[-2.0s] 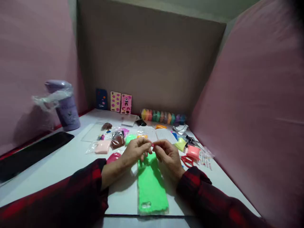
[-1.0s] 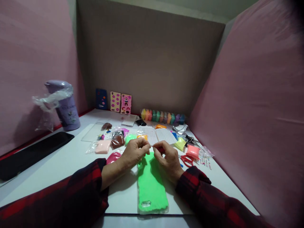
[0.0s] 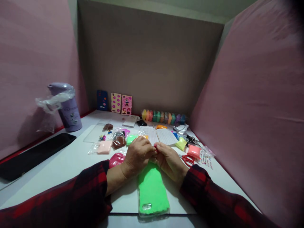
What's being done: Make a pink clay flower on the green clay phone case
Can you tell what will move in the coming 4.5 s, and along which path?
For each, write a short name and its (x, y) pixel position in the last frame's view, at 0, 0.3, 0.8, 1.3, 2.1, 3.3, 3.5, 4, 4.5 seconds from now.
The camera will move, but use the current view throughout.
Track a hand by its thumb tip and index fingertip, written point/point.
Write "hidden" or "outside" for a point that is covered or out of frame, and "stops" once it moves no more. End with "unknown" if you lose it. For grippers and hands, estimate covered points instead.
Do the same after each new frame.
green clay phone case: (152, 186) (152, 186) (152, 188) (152, 188) (157, 182) stops
left hand: (157, 151)/(156, 153) (158, 152)/(155, 154) (159, 154)/(156, 158) (156, 149)/(151, 152) (151, 142)/(149, 145) (157, 149)/(152, 150) (157, 148)/(153, 150) (155, 143)/(151, 150) (156, 146)/(153, 149)

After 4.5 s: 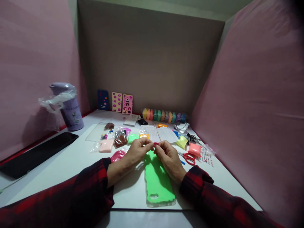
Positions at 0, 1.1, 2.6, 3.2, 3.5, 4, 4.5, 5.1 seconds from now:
right hand: (155, 145)/(157, 151) (155, 146)/(156, 151) (157, 150)/(152, 146) (160, 148)/(153, 140) (159, 150)/(151, 142) (161, 149)/(153, 141) (159, 150)/(151, 142) (160, 149)/(155, 139)

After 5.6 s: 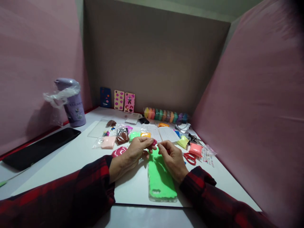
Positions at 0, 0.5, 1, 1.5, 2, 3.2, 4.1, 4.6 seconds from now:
left hand: (157, 138)/(156, 143) (159, 139)/(159, 146) (160, 140)/(158, 149) (159, 142)/(154, 145) (163, 146)/(156, 151) (159, 142)/(155, 146) stops

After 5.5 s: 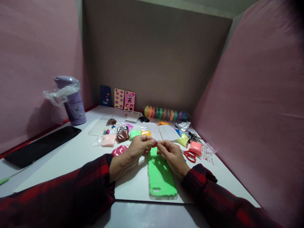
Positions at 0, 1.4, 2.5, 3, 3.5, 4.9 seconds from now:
left hand: (159, 140)/(155, 143) (160, 141)/(155, 145) (160, 144)/(155, 145) (160, 141)/(155, 145) (160, 142)/(155, 146) (162, 145)/(156, 146)

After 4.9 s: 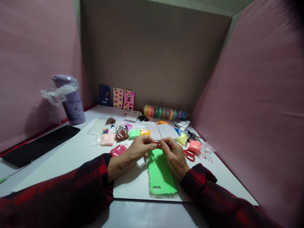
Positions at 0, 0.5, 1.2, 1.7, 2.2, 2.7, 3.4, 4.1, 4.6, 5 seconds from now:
right hand: (160, 141)/(159, 146) (160, 143)/(159, 148) (164, 146)/(157, 142) (164, 147)/(156, 143) (164, 146)/(154, 141) (166, 145)/(157, 137) (164, 144)/(158, 141) (158, 143)/(158, 148) (162, 140)/(161, 149) (159, 143)/(159, 147)

